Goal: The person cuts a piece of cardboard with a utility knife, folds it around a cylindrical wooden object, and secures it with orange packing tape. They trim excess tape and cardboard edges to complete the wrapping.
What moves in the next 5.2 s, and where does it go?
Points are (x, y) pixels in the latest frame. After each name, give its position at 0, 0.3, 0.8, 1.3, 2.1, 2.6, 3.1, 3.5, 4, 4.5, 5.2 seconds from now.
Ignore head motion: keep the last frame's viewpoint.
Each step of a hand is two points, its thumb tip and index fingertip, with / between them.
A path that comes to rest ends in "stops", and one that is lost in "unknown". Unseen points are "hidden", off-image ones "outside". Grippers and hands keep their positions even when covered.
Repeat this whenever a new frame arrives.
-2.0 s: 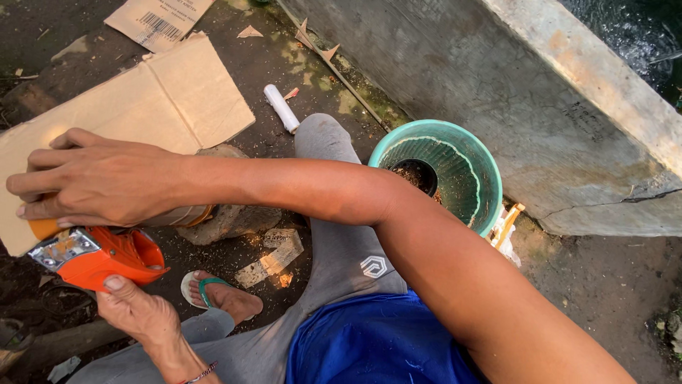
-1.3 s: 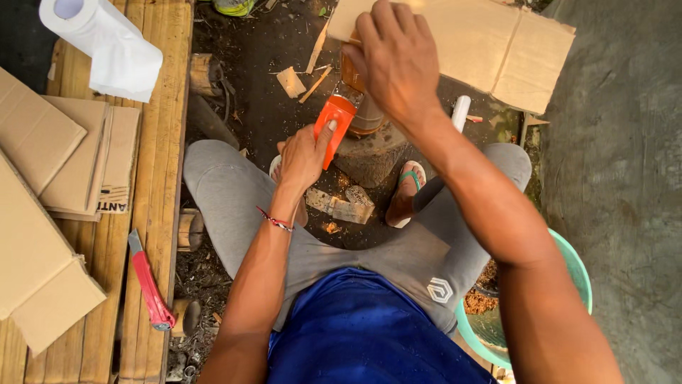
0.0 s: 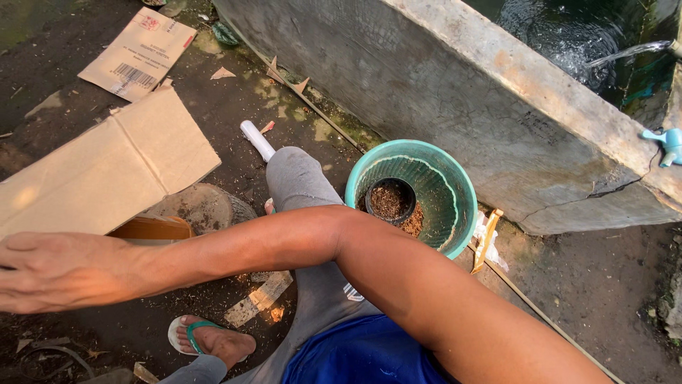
orange tape dispenser: hidden hidden hidden hidden outside outside outside outside (116, 300) (110, 287) (119, 290)
long plain cardboard sheet: (96, 176) (93, 190) (98, 177) (103, 188) (46, 166) (36, 188) (13, 219) outside outside stops
cylinder wrapped in cardboard and tape: (144, 229) (143, 240) (142, 258) (141, 278) (154, 243) (151, 260) (128, 264) (128, 273) (173, 271) stops
left hand: (115, 300)/(103, 294) (37, 301)/(19, 299) outside outside (20, 257)/outside (49, 287)/(11, 259) outside outside outside/(102, 373) (89, 381)/(98, 333) outside/(110, 339)
right hand: (23, 296)/(7, 283) (15, 327)/(20, 301) (41, 321)/outside (60, 297)/(42, 274) (93, 274)/(61, 231) (100, 269)/(76, 241) (74, 251)/(73, 242) (45, 264)/(31, 278) (25, 263)/(41, 275) outside/(46, 272) (47, 275)/outside

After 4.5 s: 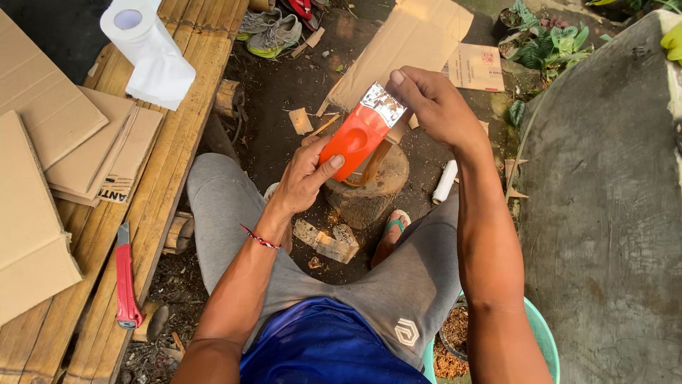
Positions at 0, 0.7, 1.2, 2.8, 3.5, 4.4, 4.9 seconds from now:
orange tape dispenser: (360, 133) (362, 140) (340, 156) (287, 191) hidden hidden hidden
red utility knife: (126, 277) (126, 277) (126, 277) (126, 277) (126, 277) (199, 200) (389, 64)
long plain cardboard sheet: (403, 51) (403, 51) (403, 51) (390, 29) (376, 30) hidden hidden
cylinder wrapped in cardboard and tape: (373, 165) (373, 165) (373, 165) (348, 128) (364, 124) (393, 109) (409, 102)
left hand: (341, 158)/(350, 144) (336, 161)/(345, 153) (313, 178)/(315, 173) (306, 188)/(304, 203) (85, 181)/(55, 181) (204, 219)/(211, 207) (383, 73)/(372, 56)
right hand: (394, 75)/(392, 97) (388, 99)/(402, 60) (379, 91)/(404, 56) (350, 127)/(365, 79) (356, 116)/(383, 62) (409, 79)/(424, 46) (408, 69)/(419, 39)

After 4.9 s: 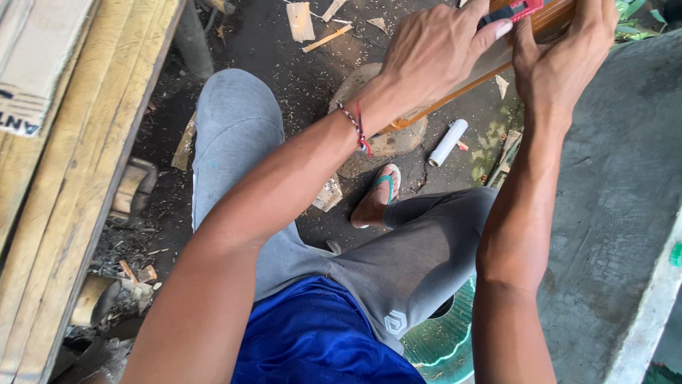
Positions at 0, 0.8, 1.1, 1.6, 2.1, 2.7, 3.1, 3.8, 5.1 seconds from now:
red utility knife: (514, 11) (521, 5) (517, 5) outside outside (528, 4) (512, 0) outside hidden
cylinder wrapped in cardboard and tape: (485, 66) (493, 55) (489, 55) (486, 56) (479, 68) (485, 67) (478, 73) (460, 66) (489, 69)
left hand: (504, 23)/outside (510, 20)/outside (508, 22)/outside (511, 10)/outside outside/(483, 0) (511, 23)/(484, 6) (498, 11)/outside outside unknown
right hand: (525, 26)/outside (516, 28)/outside (516, 30)/outside (510, 29)/outside (522, 44)/(572, 3) (509, 37)/(562, 0) (504, 44)/(558, 4) (496, 42)/outside (570, 44)/(596, 19)

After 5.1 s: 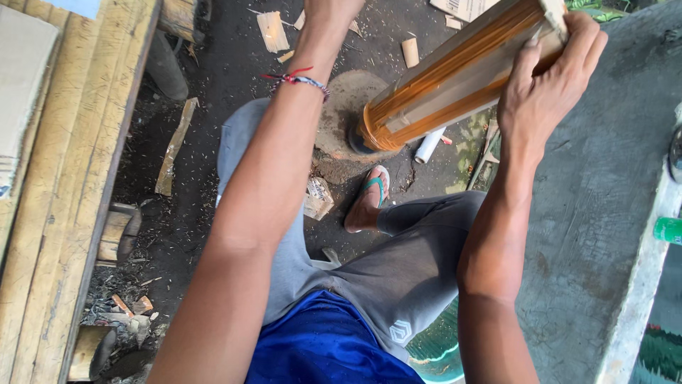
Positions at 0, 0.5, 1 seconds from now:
cylinder wrapped in cardboard and tape: (460, 77) (486, 88) (479, 84)
right hand: (538, 48)/(562, 21) (515, 43)/(563, 4) (510, 44)/(554, 3)

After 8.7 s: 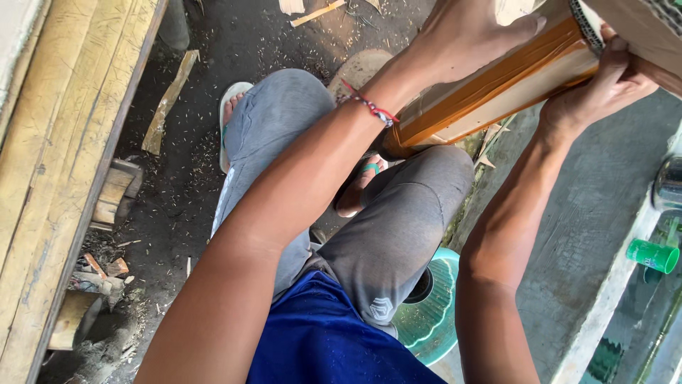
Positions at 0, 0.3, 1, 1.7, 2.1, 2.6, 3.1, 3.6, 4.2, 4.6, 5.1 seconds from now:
red utility knife: hidden hidden outside outside (555, 16) (545, 37) (541, 35) (560, 0) outside outside (551, 25)
long plain cardboard sheet: (645, 30) (554, 5) outside outside stops
cylinder wrapped in cardboard and tape: (496, 83) (492, 82) (505, 78) (536, 82) (537, 72) (534, 58) (537, 65) (520, 70) (502, 72) (499, 65) (545, 47)
right hand: (621, 49)/(629, 36) (603, 44)/outside (570, 55)/(656, 45) (558, 111)/(598, 64) (577, 57)/(629, 26) (598, 28)/(633, 2) (605, 34)/(637, 5) (584, 34)/(618, 3) (529, 59)/(589, 17) (557, 71)/(591, 25) (605, 15)/outside

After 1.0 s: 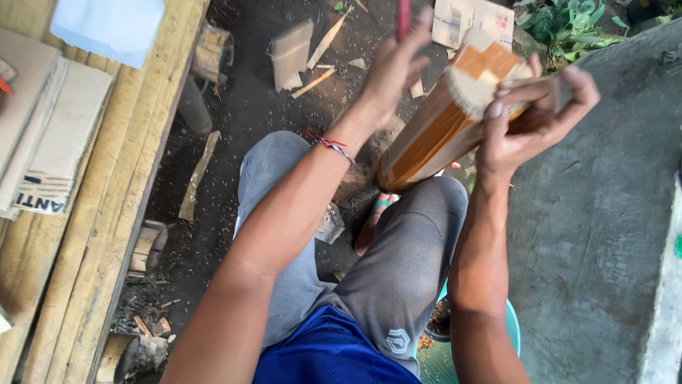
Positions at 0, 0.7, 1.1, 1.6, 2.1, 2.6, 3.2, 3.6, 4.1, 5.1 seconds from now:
red utility knife: (403, 16) (401, 49) (469, 68) (475, 82) (477, 80) (478, 54) (408, 15) (435, 9) (470, 75) (438, 9)
long plain cardboard sheet: (291, 51) (380, 49) stops
cylinder wrapped in cardboard and tape: (448, 119) (464, 120) (470, 111) (476, 99) (478, 104) (461, 111) (435, 116) (433, 112) (471, 92) (446, 111)
left hand: (424, 24)/(426, 31) (444, 69)/(443, 67) (452, 94)/(447, 88) (463, 100)/(437, 93) (468, 95)/(444, 82) (464, 73)/(432, 73) (419, 30)/(406, 51) outside/(453, 14) (453, 93)/(435, 95) (445, 35)/(434, 34)
right hand: (494, 94)/(560, 76) (479, 141)/(507, 100) (501, 94)/(535, 65) (520, 68)/(543, 44) (525, 72)/(545, 46) (502, 76)/(523, 49) (455, 103)/(491, 66) (480, 109)/(491, 73) (508, 61)/(524, 37) (475, 118)/(496, 92)

